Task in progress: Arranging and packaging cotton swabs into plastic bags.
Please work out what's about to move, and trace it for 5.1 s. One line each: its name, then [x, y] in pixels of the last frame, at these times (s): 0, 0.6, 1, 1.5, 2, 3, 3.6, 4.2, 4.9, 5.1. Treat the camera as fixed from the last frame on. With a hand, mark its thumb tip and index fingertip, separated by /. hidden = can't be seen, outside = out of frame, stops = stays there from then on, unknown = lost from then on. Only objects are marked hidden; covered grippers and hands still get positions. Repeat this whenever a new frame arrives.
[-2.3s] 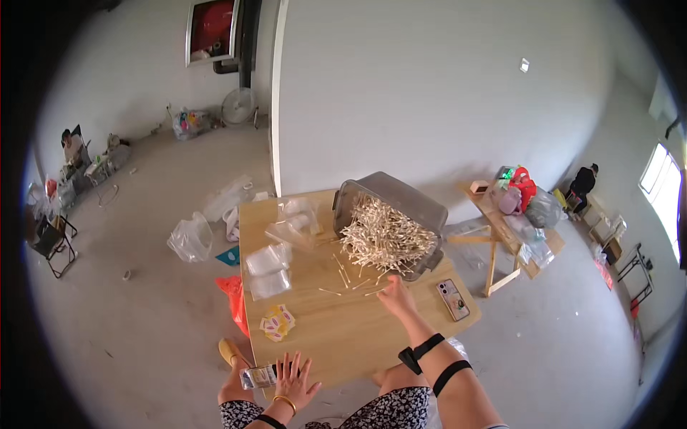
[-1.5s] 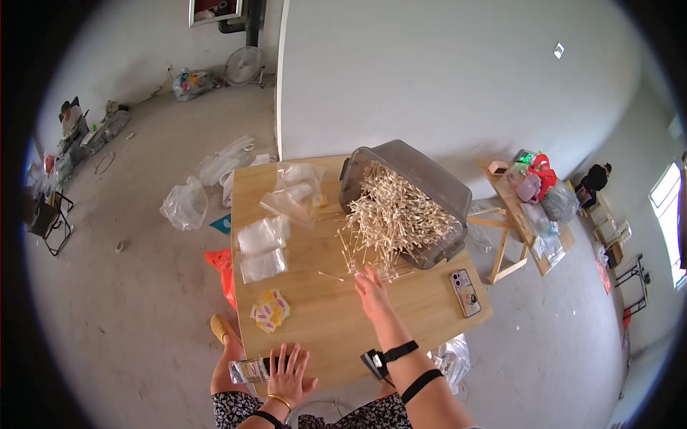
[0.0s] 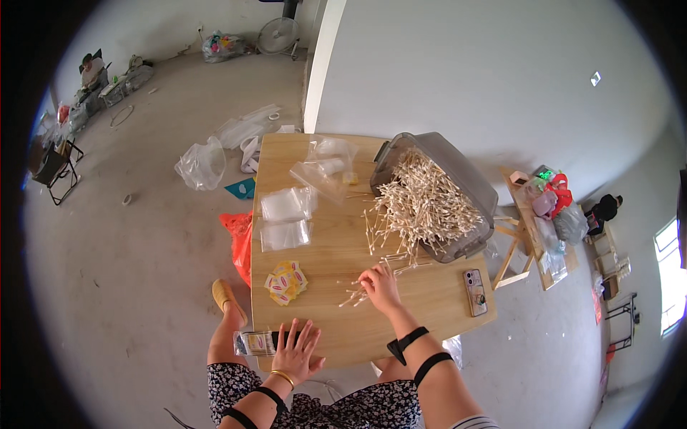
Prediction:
small bunch of cotton swabs: [359, 294] [346, 316] [352, 322] [341, 326] [351, 324] [364, 319] [357, 320] [362, 319] [342, 328] [344, 330]
left hand: [323, 360]/[317, 331] [338, 351]/[335, 320] [343, 339]/[337, 309] [345, 338]/[338, 306] [344, 335]/[338, 306] [345, 329]/[347, 316] [348, 327]/[348, 320] [349, 326]/[351, 322] [339, 337]/[333, 307] [347, 339]/[338, 306]
right hand: [363, 282]/[362, 279] [348, 311]/[346, 310] [384, 275]/[393, 256] [345, 306]/[343, 300] [374, 315]/[376, 293] [388, 318]/[389, 314] [370, 324]/[370, 319] [376, 323]/[378, 319] [357, 290]/[373, 283] [343, 290]/[349, 286]

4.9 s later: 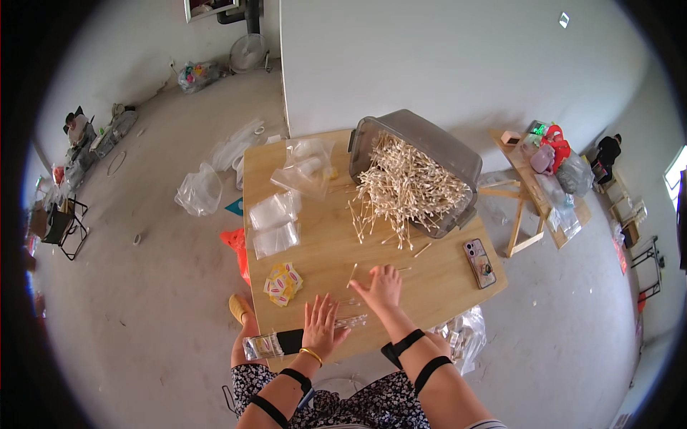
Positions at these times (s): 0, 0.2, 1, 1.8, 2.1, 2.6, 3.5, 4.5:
small bunch of cotton swabs: [348, 321] [350, 323] [352, 325] [352, 323] [354, 323] [353, 322] [350, 323] [355, 309]
right hand: [357, 281]/[372, 271] [344, 283]/[349, 278] [345, 234]/[349, 212] [367, 241]/[372, 225] [363, 257]/[369, 240] [341, 273]/[371, 249] [329, 285]/[332, 269] [376, 301]/[372, 291]

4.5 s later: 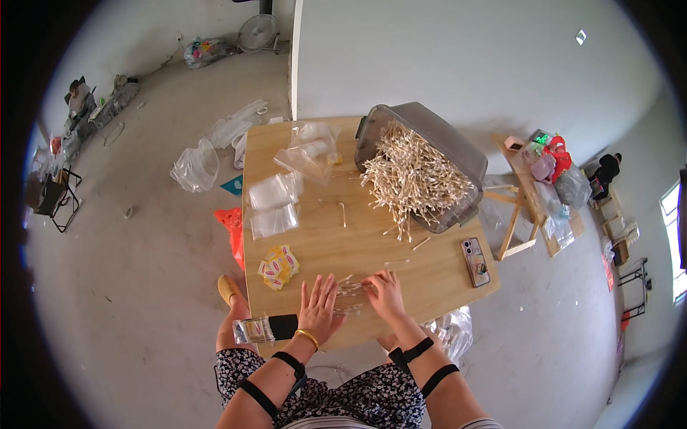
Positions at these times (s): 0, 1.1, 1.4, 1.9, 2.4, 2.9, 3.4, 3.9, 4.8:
small bunch of cotton swabs: [347, 298] [339, 302] [345, 303] [336, 304] [327, 304] [323, 306] [323, 306] [325, 299] [332, 293]
left hand: [343, 316]/[333, 283] [340, 317]/[337, 289] [339, 315]/[334, 292] [336, 316]/[334, 292] [327, 311]/[318, 286] [290, 316]/[286, 314] [302, 290]/[302, 289] [324, 312]/[315, 270] [332, 316]/[319, 278]
right hand: [368, 291]/[365, 281] [351, 296]/[344, 282] [365, 297]/[363, 290] [338, 299]/[331, 281] [355, 295]/[353, 283] [351, 297]/[349, 283] [349, 298]/[348, 284] [347, 299]/[348, 283] [347, 291]/[349, 276]

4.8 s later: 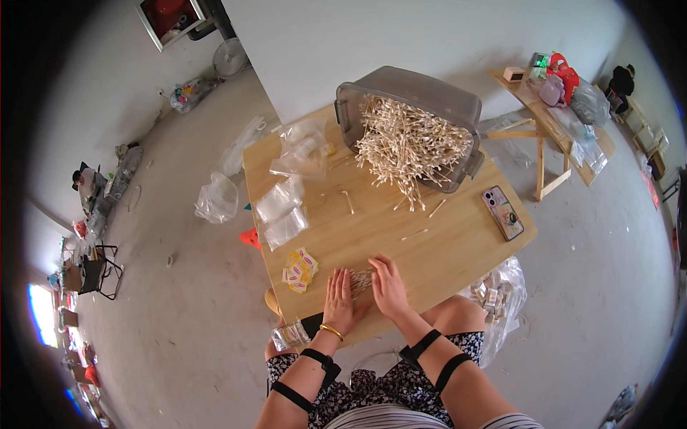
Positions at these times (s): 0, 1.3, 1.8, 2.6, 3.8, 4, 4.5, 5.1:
small bunch of cotton swabs: [359, 282] [352, 262] [350, 271] [352, 266] [348, 269] [348, 270] [351, 266] [352, 265]
left hand: [369, 304]/[345, 270] [368, 279]/[345, 246] [376, 304]/[355, 272] [366, 279]/[344, 249] [356, 299]/[334, 263] [348, 300]/[324, 268] [362, 290]/[339, 263] [374, 298]/[350, 269]
right hand: [373, 277]/[372, 262] [393, 275]/[402, 255] unknown

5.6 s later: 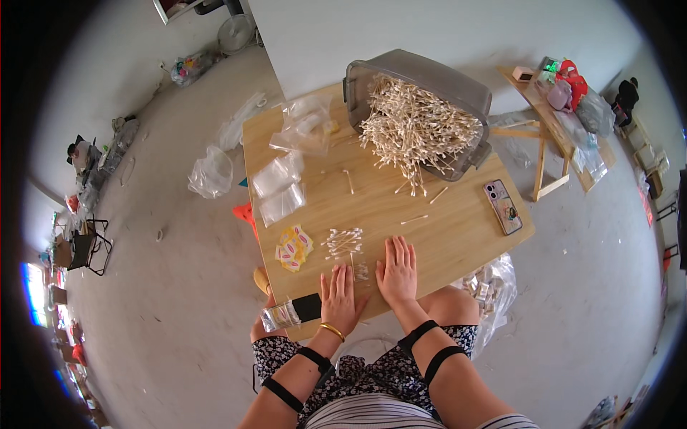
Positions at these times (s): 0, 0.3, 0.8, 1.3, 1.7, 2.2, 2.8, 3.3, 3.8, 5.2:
left hand: [368, 297]/[347, 266] [354, 270]/[345, 265] [347, 263]/[347, 262] [366, 283]/[348, 250] [370, 281]/[345, 246] [371, 294]/[350, 260] [370, 296]/[351, 262] [357, 291]/[332, 260] [370, 290]/[352, 263] [363, 263]/[341, 231]
right hand: [380, 262]/[391, 239] [381, 262]/[392, 240] [379, 263]/[390, 240] [378, 263]/[390, 241] [379, 263]/[390, 240] [379, 263]/[390, 241] [380, 263]/[391, 240] [376, 265]/[371, 248] [370, 267]/[368, 251] [386, 271]/[392, 249]

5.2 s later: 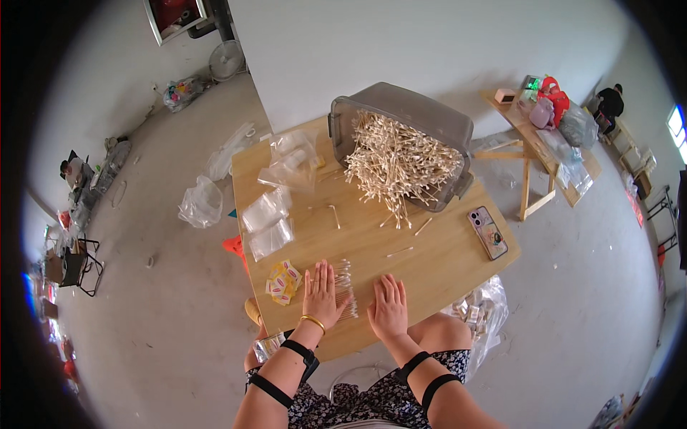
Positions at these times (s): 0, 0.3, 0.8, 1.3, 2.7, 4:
left hand: [350, 295]/[328, 265] [351, 289]/[327, 258] [348, 278]/[327, 249] [337, 279]/[317, 256] [358, 287]/[334, 256] [358, 287]/[335, 255]
right hand: [373, 302]/[378, 281] [369, 302]/[375, 281] [370, 303]/[376, 280] [371, 301]/[375, 281] [364, 288]/[375, 265] [360, 288]/[373, 265]

